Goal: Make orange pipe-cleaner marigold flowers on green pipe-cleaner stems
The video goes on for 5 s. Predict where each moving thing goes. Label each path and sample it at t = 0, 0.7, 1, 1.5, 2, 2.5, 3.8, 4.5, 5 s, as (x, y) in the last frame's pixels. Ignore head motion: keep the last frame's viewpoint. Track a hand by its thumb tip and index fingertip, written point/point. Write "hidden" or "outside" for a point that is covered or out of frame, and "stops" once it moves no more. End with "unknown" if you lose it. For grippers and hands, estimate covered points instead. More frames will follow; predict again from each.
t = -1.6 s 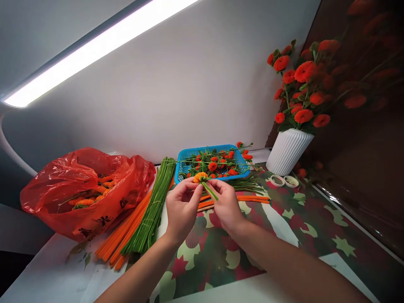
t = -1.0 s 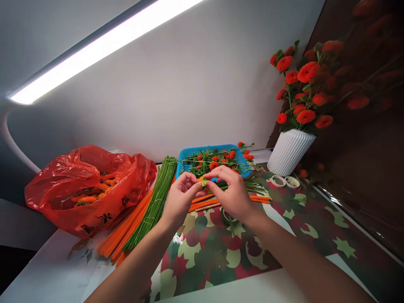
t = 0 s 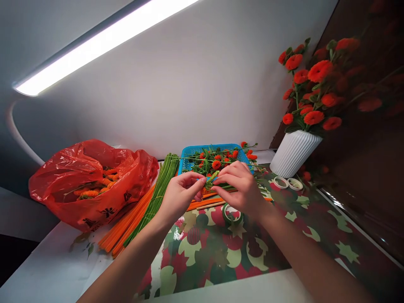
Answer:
orange pipe-cleaner marigold with green stem: (210, 182) (217, 195) (212, 189) (211, 178) (211, 191) (213, 192) (212, 215) (219, 188) (218, 188)
left hand: (209, 178)/(207, 183) (213, 193)/(213, 198) (209, 189)/(210, 193) (209, 189)/(214, 183) (210, 189)/(211, 191) (211, 191)/(212, 192) (216, 208)/(215, 217) (218, 191)/(218, 183) (217, 193)/(215, 185)
right hand: (213, 185)/(215, 187) (216, 191)/(218, 199) (215, 188)/(214, 194) (214, 183)/(216, 185) (215, 191)/(216, 195) (216, 190)/(217, 196) (218, 205)/(222, 213) (227, 188)/(224, 182) (221, 190)/(217, 186)

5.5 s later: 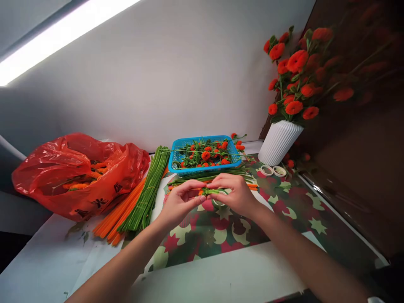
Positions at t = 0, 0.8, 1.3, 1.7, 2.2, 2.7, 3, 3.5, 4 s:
orange pipe-cleaner marigold with green stem: (206, 192) (204, 214) stops
left hand: (206, 198)/(206, 187) (204, 218)/(204, 211) (202, 216)/(205, 210) (201, 215)/(201, 212) (209, 227)/(207, 228) (212, 227)/(207, 227) (208, 227)/(210, 231) (201, 232)/(209, 233) (204, 222)/(202, 213)
right hand: (207, 194)/(205, 190) (213, 212)/(208, 206) (218, 214)/(224, 209) (214, 215)/(215, 217) (211, 225)/(210, 228) (209, 227)/(205, 217) (215, 229)/(205, 210) (210, 226)/(211, 228) (207, 215)/(208, 218)

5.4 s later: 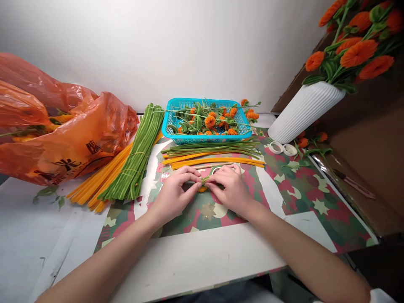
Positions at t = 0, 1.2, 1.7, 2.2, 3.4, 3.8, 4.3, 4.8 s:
orange pipe-cleaner marigold with green stem: (203, 184) (204, 191) (206, 187) (206, 186) (204, 193) (204, 199) (206, 186) (204, 188)
left hand: (201, 183)/(204, 186) (199, 191)/(200, 195) (201, 183)/(201, 185) (203, 183)/(208, 186) (206, 189)/(203, 195) (207, 193)/(204, 195) (208, 191)/(203, 182) (206, 190)/(205, 185)
right hand: (206, 183)/(206, 187) (206, 189)/(206, 192) (208, 184)/(209, 190) (208, 182)/(209, 187) (207, 186)/(206, 190) (205, 192)/(207, 195) (210, 182)/(209, 186) (211, 187)/(212, 191)

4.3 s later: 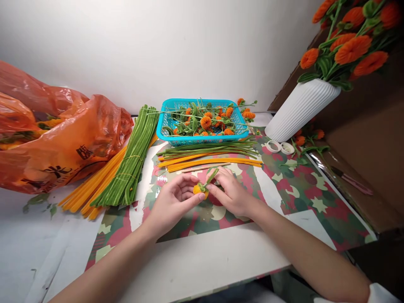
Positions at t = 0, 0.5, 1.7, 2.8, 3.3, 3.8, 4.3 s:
orange pipe-cleaner marigold with green stem: (203, 189) (201, 190) (199, 202) (201, 192) (201, 193) (200, 193) (196, 192)
left hand: (205, 194)/(200, 184) (203, 193)/(202, 187) (203, 192)/(201, 199) (205, 194)/(201, 184) (200, 184)/(199, 182) (200, 194)/(202, 195) (198, 195)/(197, 200)
right hand: (207, 185)/(206, 189) (208, 189)/(209, 193) (206, 193)/(205, 198) (208, 189)/(209, 195) (208, 189)/(214, 196) (206, 193)/(210, 199) (204, 193)/(207, 194)

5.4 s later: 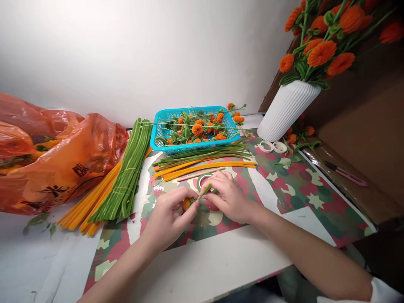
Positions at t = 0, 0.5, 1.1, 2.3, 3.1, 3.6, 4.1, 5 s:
orange pipe-cleaner marigold with green stem: (192, 201) (196, 206) (197, 219) (200, 209) (200, 213) (196, 221) (197, 208) (199, 217)
left hand: (198, 202)/(200, 205) (198, 200)/(200, 205) (202, 209)/(197, 217) (202, 199)/(201, 206) (204, 205)/(202, 214) (202, 210)/(203, 222) (204, 205)/(202, 213) (206, 210)/(203, 222)
right hand: (204, 195)/(202, 198) (205, 196)/(203, 202) (204, 202)/(203, 208) (205, 194)/(209, 201) (205, 196)/(210, 202) (204, 201)/(205, 207) (203, 199)/(205, 204) (204, 207)/(198, 204)

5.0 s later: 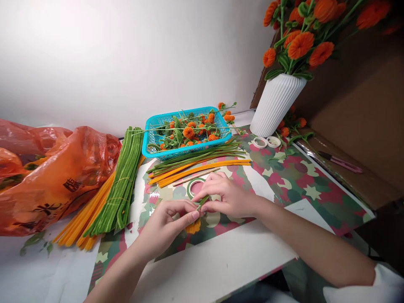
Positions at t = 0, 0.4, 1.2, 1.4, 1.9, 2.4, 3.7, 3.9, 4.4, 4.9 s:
orange pipe-cleaner marigold with green stem: (194, 221) (195, 226) (190, 227) (187, 215) (192, 239) (191, 223) (184, 217) (182, 233) stops
left hand: (201, 213)/(200, 225) (201, 214)/(202, 224) (197, 212)/(200, 223) (197, 213)/(198, 208) (199, 221)/(203, 239) (196, 213)/(199, 220) (195, 210)/(196, 212) (195, 212)/(197, 232) (194, 212)/(195, 229) (195, 210)/(195, 228)
right hand: (200, 210)/(193, 208) (202, 205)/(204, 209) (204, 204)/(201, 210) (205, 203)/(201, 208) (200, 211)/(197, 212) (199, 206)/(201, 206) (197, 205)/(199, 208) stops

